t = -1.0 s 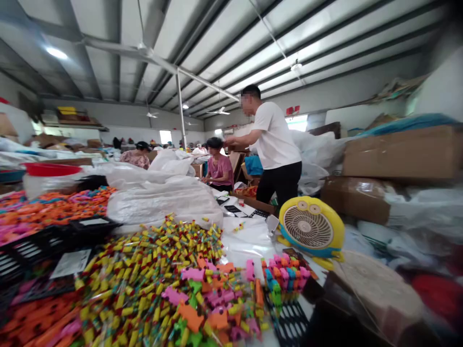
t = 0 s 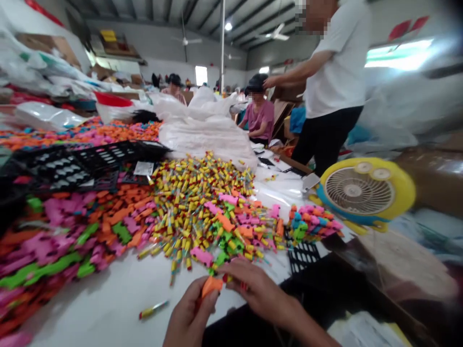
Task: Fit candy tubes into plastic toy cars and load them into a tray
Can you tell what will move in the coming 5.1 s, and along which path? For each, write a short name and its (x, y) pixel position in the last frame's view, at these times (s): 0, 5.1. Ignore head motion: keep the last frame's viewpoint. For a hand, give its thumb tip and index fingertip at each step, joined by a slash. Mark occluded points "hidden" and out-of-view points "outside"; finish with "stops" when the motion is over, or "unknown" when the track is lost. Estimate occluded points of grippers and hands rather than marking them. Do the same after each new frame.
left hand: (220, 293)/(218, 291) (196, 306)/(198, 305)
right hand: (227, 287)/(215, 275) (205, 299)/(196, 298)

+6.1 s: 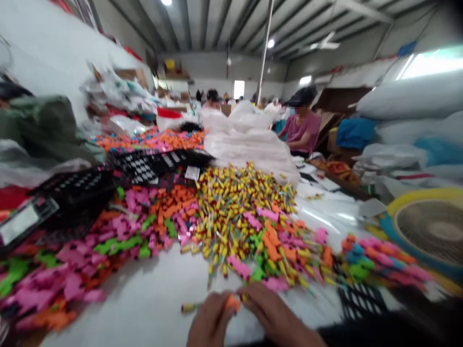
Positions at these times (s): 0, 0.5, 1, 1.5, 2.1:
orange toy car: (231, 303) (237, 308) (237, 322) (247, 276) (247, 243)
left hand: (236, 310)/(238, 305) (238, 309)/(243, 304) (239, 313)/(243, 316) (214, 299)/(213, 286) (181, 282)/(182, 274)
right hand: (250, 309)/(239, 298) (251, 309)/(243, 305) (249, 330)/(242, 322) (259, 290)/(259, 280) (207, 284)/(210, 283)

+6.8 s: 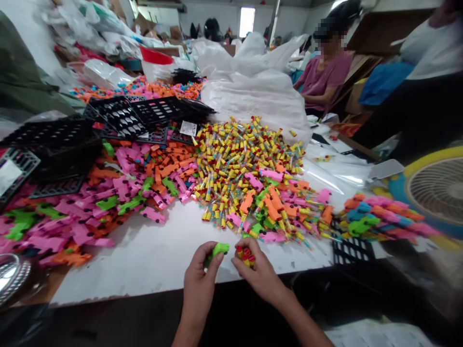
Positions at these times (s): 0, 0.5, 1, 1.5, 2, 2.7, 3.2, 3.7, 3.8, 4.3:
green toy car: (217, 252) (221, 258) (224, 271) (252, 207) (253, 186) stops
pink toy car: (153, 215) (153, 215) (153, 215) (153, 215) (153, 226) (217, 252) (219, 253) (217, 260) (215, 260) hidden
bunch of yellow candy tubes with red caps: (245, 255) (247, 258) (246, 280) (279, 221) (240, 239) (240, 253) (242, 257) (243, 271) (242, 273) hidden
left hand: (223, 253)/(219, 246) (225, 260)/(227, 254) (224, 269)/(228, 268) (190, 229)/(185, 218) (164, 227)/(153, 221) (221, 254)/(224, 253) (222, 257)/(227, 259) (222, 254)/(226, 261) (223, 255)/(226, 267) (169, 201)/(157, 199)
right hand: (233, 260)/(235, 252) (240, 256)/(232, 251) (234, 279)/(236, 272) (264, 220)/(263, 210) (229, 241)/(233, 234) (228, 256)/(225, 252) (232, 262)/(228, 260) (230, 271)/(231, 262) (229, 272)/(231, 267) (240, 205)/(231, 197)

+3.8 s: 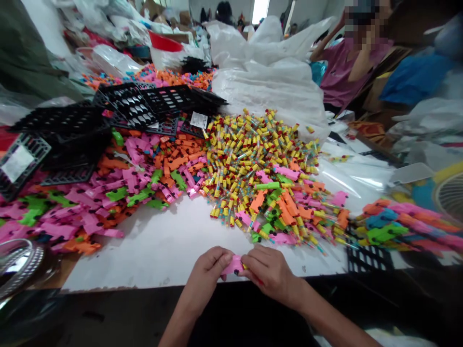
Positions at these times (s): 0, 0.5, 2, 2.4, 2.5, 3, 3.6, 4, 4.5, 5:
pink toy car: hidden hidden hidden (233, 228) (236, 239) (237, 248) (232, 255) (237, 251) (237, 255) (238, 243)
bunch of yellow candy tubes with red caps: (253, 275) hidden (398, 205) (288, 225) (275, 237) (271, 254) (264, 256) (265, 252) (261, 260) (262, 251)
left hand: (235, 256)/(237, 268) (178, 195)/(166, 192) unknown
right hand: (239, 273)/(241, 268) (254, 204)/(244, 195) (374, 199)/(374, 172) (276, 227)/(268, 213) (261, 238)/(254, 224) (252, 255)/(250, 244) (252, 260)/(251, 250) (253, 259)/(251, 249) (253, 258)/(250, 255) (257, 249)/(257, 247)

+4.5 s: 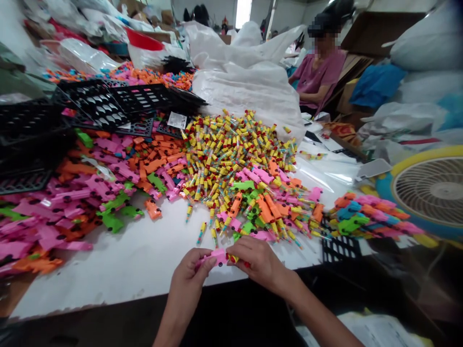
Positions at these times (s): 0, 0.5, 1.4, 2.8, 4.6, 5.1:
pink toy car: (215, 257) (216, 245) hidden hidden hidden hidden
orange toy car: (153, 209) (153, 209) (177, 244) (193, 260) hidden hidden
bunch of yellow candy tubes with red caps: (239, 260) (239, 250) hidden (220, 255) hidden (228, 248)
left hand: (217, 255)/(216, 258) (199, 258)/(198, 246) (176, 246)/(176, 237) (200, 261)/(202, 260) unknown
right hand: (231, 259)/(229, 255) (234, 249)/(235, 247) (199, 231)/(205, 225) (216, 252)/(205, 251) (234, 142)/(237, 122) (214, 253)/(209, 240)

